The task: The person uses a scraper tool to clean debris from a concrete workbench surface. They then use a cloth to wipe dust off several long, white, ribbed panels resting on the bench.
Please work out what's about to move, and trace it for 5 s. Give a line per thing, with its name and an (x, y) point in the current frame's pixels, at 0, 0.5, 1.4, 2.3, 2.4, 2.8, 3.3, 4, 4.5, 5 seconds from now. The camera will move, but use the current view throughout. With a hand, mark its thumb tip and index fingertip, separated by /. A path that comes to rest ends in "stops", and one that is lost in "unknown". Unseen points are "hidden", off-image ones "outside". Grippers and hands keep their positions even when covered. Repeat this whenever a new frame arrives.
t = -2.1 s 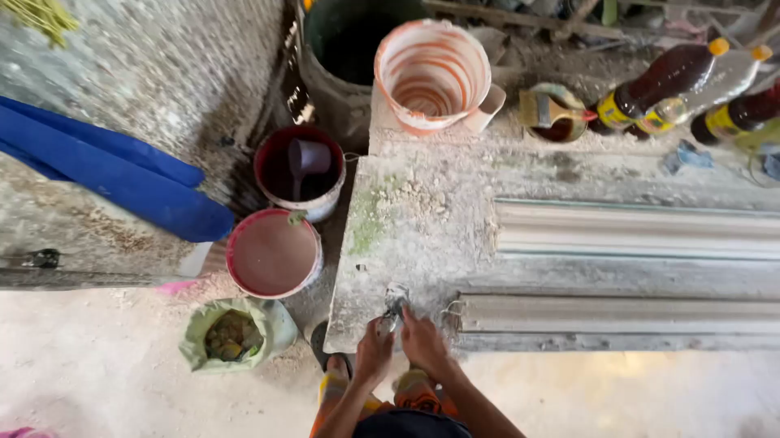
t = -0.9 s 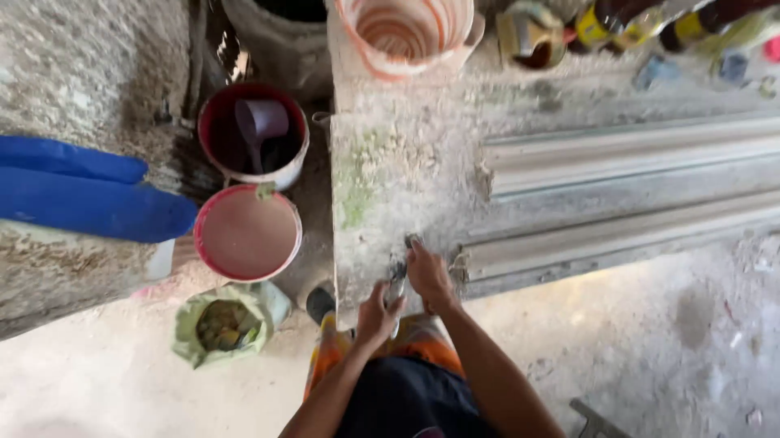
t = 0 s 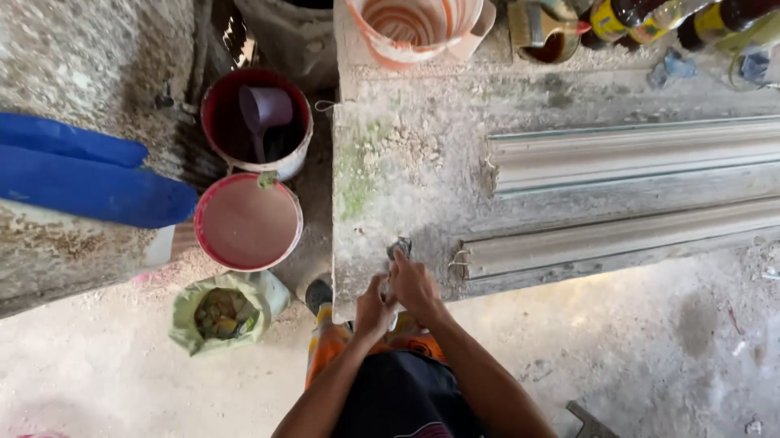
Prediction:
putty knife with plaster-coated handle: (391, 290) (398, 278) (395, 283) (393, 286) (396, 282) (398, 275) stops
dark-bladed scraper with wooden handle: (403, 265) (407, 302) (411, 284) (407, 264) (408, 299) (415, 275) (411, 289) (408, 277) (406, 258) (402, 250)
left hand: (398, 299)/(388, 284) (395, 293)/(382, 285) (400, 297)/(386, 291) (400, 296)/(385, 291) (399, 294)/(384, 292) (401, 292)/(387, 288) (391, 287)/(402, 299) (396, 286)/(398, 280) (388, 282)/(397, 291) (390, 276)/(405, 286)
right hand: (397, 274)/(399, 276) (393, 247)/(398, 238) (406, 276)/(410, 266) (398, 270)/(400, 258) (402, 298)/(402, 286) (411, 280)/(413, 269) (405, 293)/(406, 278) (395, 243)/(398, 238) (395, 268)/(401, 251) (392, 258)/(394, 249)

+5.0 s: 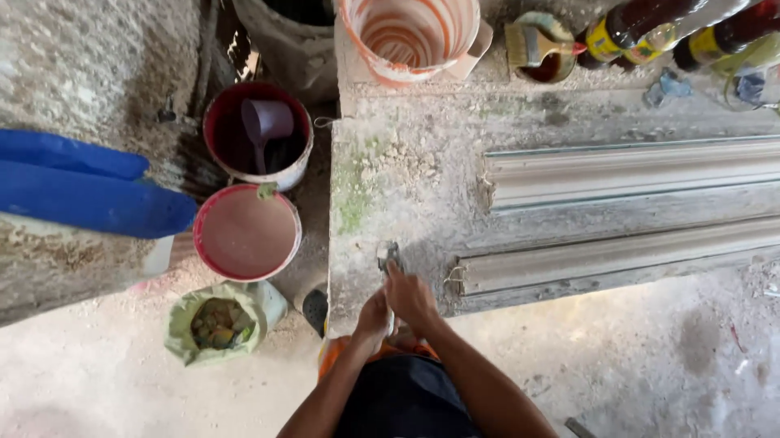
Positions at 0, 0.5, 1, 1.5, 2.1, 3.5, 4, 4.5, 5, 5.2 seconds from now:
putty knife with plaster-coated handle: (389, 290) (388, 284) (384, 285) (387, 297) (388, 290) (369, 277) (373, 273) stops
dark-bladed scraper with wooden handle: (397, 268) (398, 294) (389, 263) (395, 268) (401, 269) (402, 270) (407, 285) (408, 292) (402, 281) (405, 286)
left hand: (385, 293)/(400, 303) (381, 285)/(393, 291) (389, 287)/(397, 301) (382, 297)/(393, 308) (385, 293)/(395, 307) (367, 273)/(351, 278) stops
right hand: (386, 276)/(389, 266) (388, 265)/(395, 273) (377, 269)/(380, 256) (384, 267)/(388, 256) (391, 270)/(395, 262) (402, 278)/(387, 261) (411, 296)/(393, 276) (401, 302)/(393, 284) (392, 286)/(391, 267) (394, 292)/(392, 273)

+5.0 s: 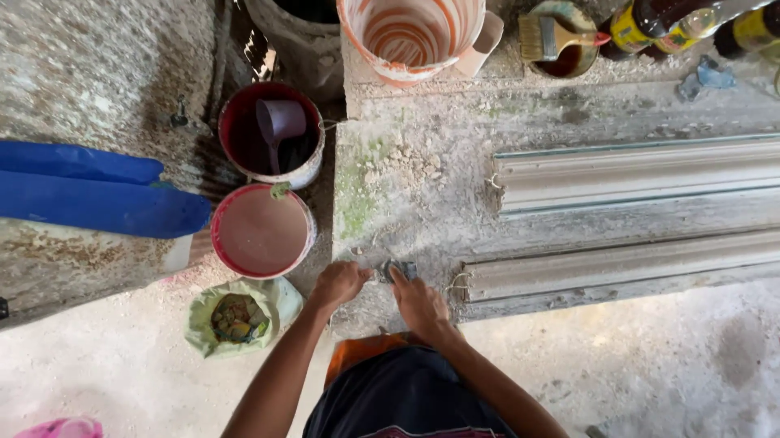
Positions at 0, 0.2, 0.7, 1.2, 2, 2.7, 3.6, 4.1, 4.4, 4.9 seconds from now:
putty knife with plaster-coated handle: (378, 273) (377, 269) (250, 308) (272, 338) (376, 299) (371, 314) (380, 314) (388, 300) stops
dark-bladed scraper with wooden handle: (403, 283) (406, 289) (339, 332) (337, 329) (436, 284) (408, 302) (413, 296) (400, 318) (398, 324) (420, 293)
left hand: (373, 270)/(355, 279) (372, 269)/(355, 280) (243, 329)/(253, 333) (265, 361)/(273, 362) (369, 322)/(361, 310) (378, 332)/(363, 318) (381, 332)/(367, 322) (384, 330)/(374, 315) (384, 333)/(376, 324) (379, 332)/(370, 324)
right hand: (393, 289)/(393, 269) (394, 295)/(394, 275) (328, 346)/(336, 331) (341, 314)/(343, 313) (430, 288)/(429, 273) (400, 303)/(405, 311) (399, 326)/(406, 301) (396, 321)/(410, 323) (392, 327)/(407, 325) (422, 306)/(424, 293)

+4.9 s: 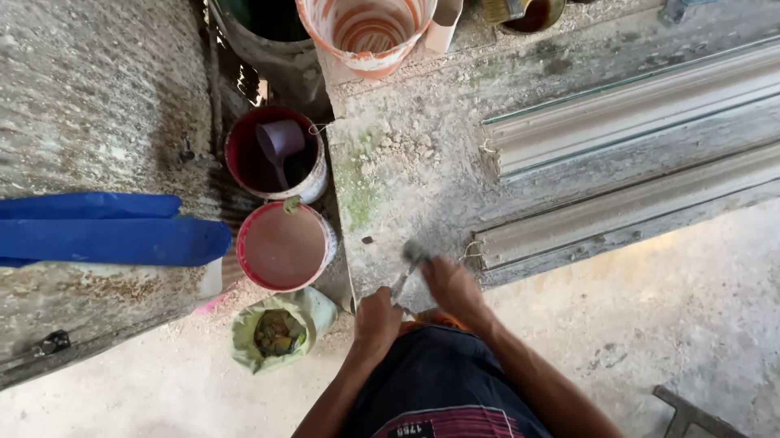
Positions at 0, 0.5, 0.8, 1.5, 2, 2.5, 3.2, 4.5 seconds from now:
putty knife with plaster-coated handle: (400, 282) (398, 271) (403, 269) (405, 277) (401, 284) (405, 280) (411, 286) (376, 271)
dark-bladed scraper with wooden handle: (429, 264) (412, 275) (414, 288) (424, 273) (434, 264) (411, 291) (452, 258) (421, 267)
left hand: (397, 309)/(388, 303) (402, 307)/(389, 301) (392, 298)/(388, 294) (398, 310)/(384, 302) (404, 306)/(388, 311) (397, 304)/(386, 302) (391, 319)/(386, 310) (371, 279)/(372, 253)
right hand: (433, 276)/(433, 263) (408, 295)/(410, 286) (408, 298)/(424, 293) (417, 277)/(433, 280) (408, 301)/(422, 297) (405, 295)/(421, 295) (442, 261)/(459, 265) (411, 290)/(421, 276)

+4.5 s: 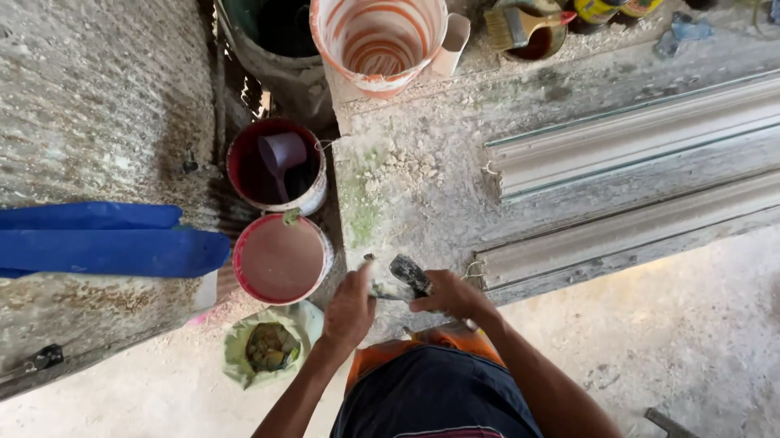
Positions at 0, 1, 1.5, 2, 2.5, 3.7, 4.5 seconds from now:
putty knife with plaster-coated handle: (378, 288) (390, 324) (384, 334) (389, 331) (388, 317) (379, 314) (381, 317)
dark-bladed scraper with wooden handle: (423, 285) (422, 284) (412, 301) (434, 287) (417, 289) (410, 281) (412, 279)
left hand: (372, 296)/(374, 270) (400, 313)/(398, 316) (395, 313)/(395, 321) (395, 310)/(395, 311) (397, 304)/(402, 318) (387, 294)/(393, 309) (387, 297)/(391, 312)
right hand: (413, 309)/(422, 294) (414, 287)/(426, 290) (402, 307)/(416, 305) (423, 287)/(435, 291) (412, 289)/(423, 291) (403, 278)/(414, 285) (402, 278)/(417, 283)

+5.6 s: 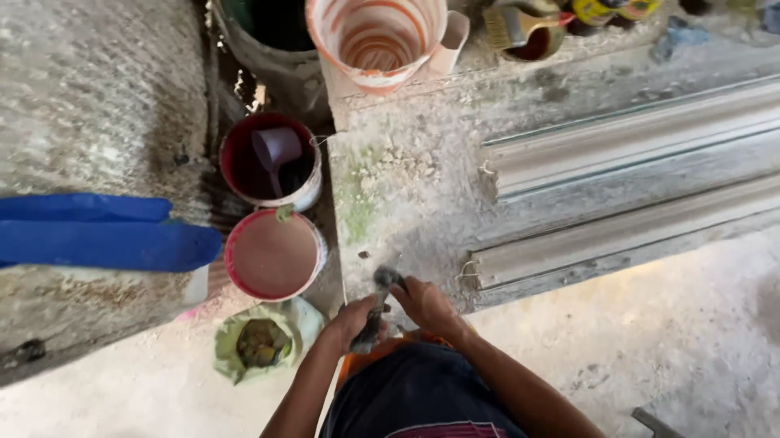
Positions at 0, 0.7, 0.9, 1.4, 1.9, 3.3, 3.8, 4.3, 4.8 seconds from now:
putty knife with plaster-coated handle: (373, 319) (375, 321) (375, 325) (377, 319) (378, 312) (370, 303) (385, 300) (391, 287) (426, 292)
dark-bladed scraper with wooden handle: (402, 287) (396, 302) (395, 305) (398, 315) (399, 299) (425, 282) (424, 278) (411, 273) (416, 286)
left hand: (374, 292)/(389, 307) (385, 327)/(388, 328) (386, 331)/(384, 335) (390, 329)/(388, 335) (381, 333)/(381, 340) (362, 311)/(347, 301) (385, 322)/(369, 321) (393, 291)/(381, 283) (411, 316)/(413, 328)
right hand: (393, 288)/(408, 290) (390, 318)/(388, 313) (384, 312)/(400, 316) (390, 328)/(397, 316) (394, 313)/(406, 307) (417, 282)/(428, 288) (430, 266)/(415, 273) (422, 266)/(413, 271) (423, 276)/(421, 280)

